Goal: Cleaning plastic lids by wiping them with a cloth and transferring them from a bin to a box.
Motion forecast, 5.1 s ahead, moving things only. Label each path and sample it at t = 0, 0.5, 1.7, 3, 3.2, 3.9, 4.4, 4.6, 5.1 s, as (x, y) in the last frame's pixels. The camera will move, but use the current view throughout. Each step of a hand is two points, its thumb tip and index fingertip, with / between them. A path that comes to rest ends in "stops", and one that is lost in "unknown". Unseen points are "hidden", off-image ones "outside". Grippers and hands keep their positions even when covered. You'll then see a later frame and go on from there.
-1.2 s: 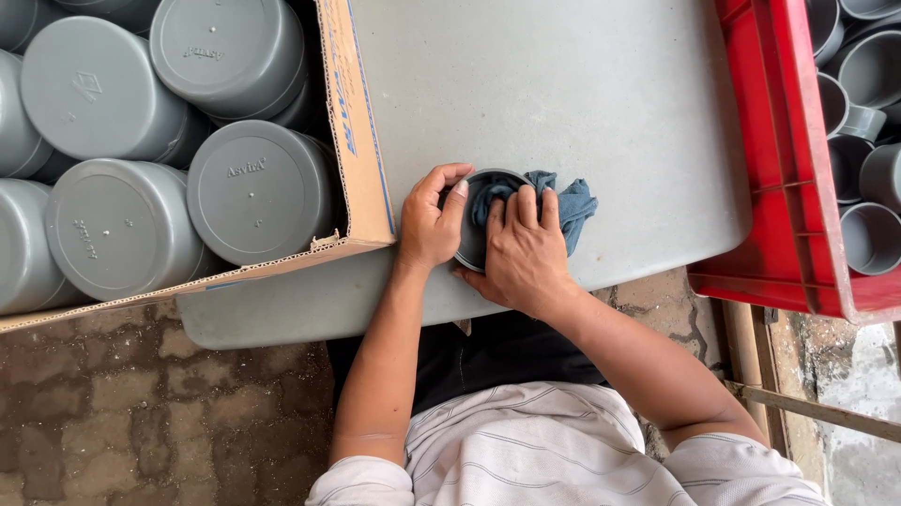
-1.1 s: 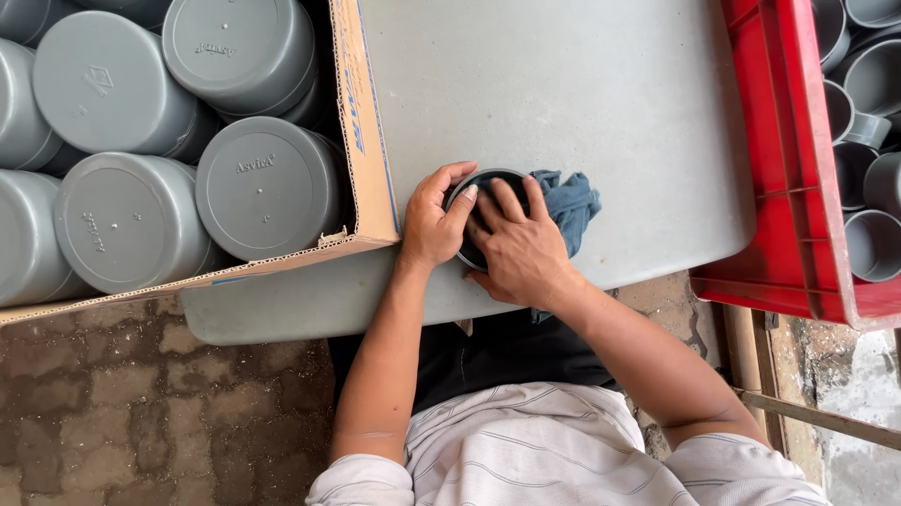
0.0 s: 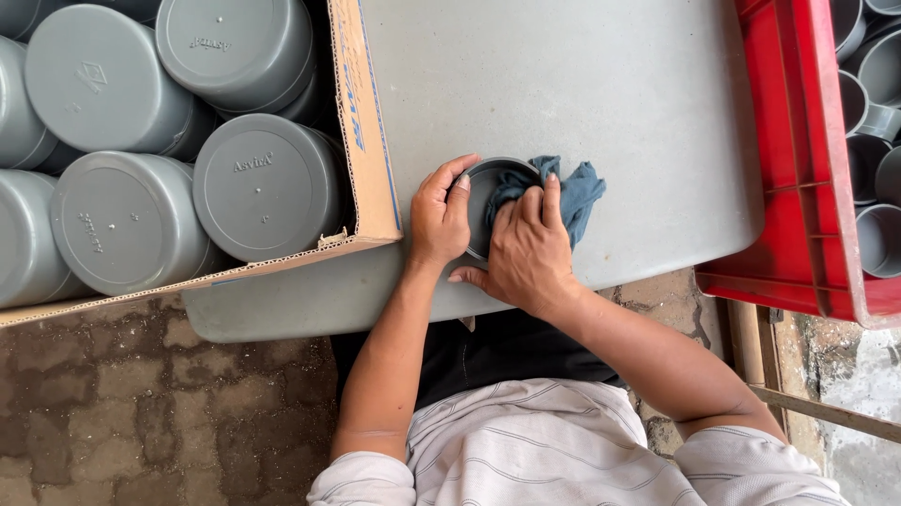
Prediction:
round gray plastic lid: (500, 209) (500, 214) (495, 224) (499, 220) (493, 227) (496, 221) (492, 210) (492, 206) (494, 201)
blue cloth: (565, 200) (571, 211) (561, 203) (575, 218) (570, 216) (566, 213) (569, 196) (566, 189) (569, 202)
left hand: (461, 179)/(477, 156) (479, 184)/(476, 170) (470, 180)/(484, 175) (473, 180)/(478, 176) (472, 181)/(472, 180) (468, 178)/(481, 166) (472, 182)/(469, 156) (461, 178)/(473, 150) (448, 176)/(459, 152)
right hand: (452, 287)/(515, 221) (446, 283)/(496, 202) (447, 296)/(479, 217) (449, 286)/(515, 222) (451, 300)/(480, 218) (456, 288)/(475, 214) (460, 276)/(473, 205) (468, 292)/(464, 227) (461, 276)/(499, 245)

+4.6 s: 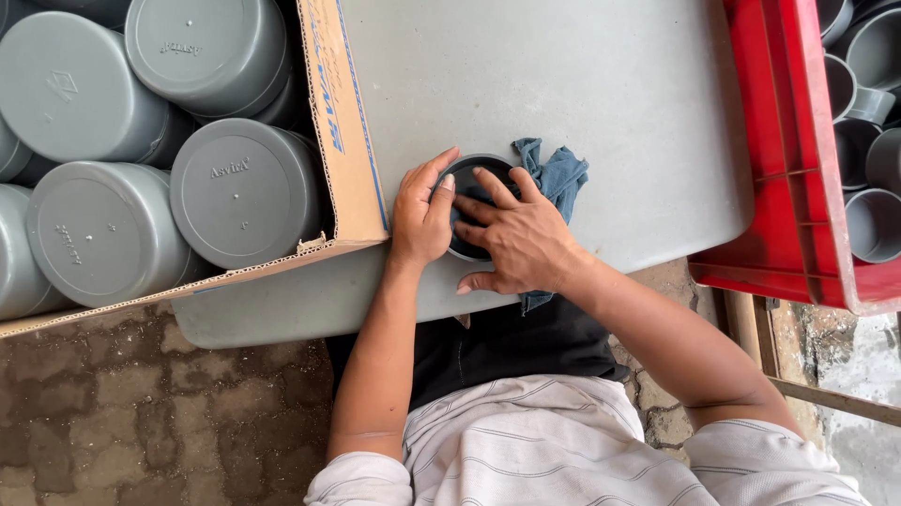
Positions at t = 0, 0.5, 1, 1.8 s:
round gray plastic lid: (480, 205) (482, 199) (484, 161) (504, 187)
blue cloth: (553, 186) (556, 199) (530, 202) (521, 277)
left hand: (448, 178)/(460, 148) (435, 176)/(445, 152) (448, 195)/(447, 167) (525, 247)/(455, 145)
right hand: (459, 292)/(454, 226) (451, 275)/(488, 244) (514, 216)/(542, 125) (557, 221)/(567, 142)

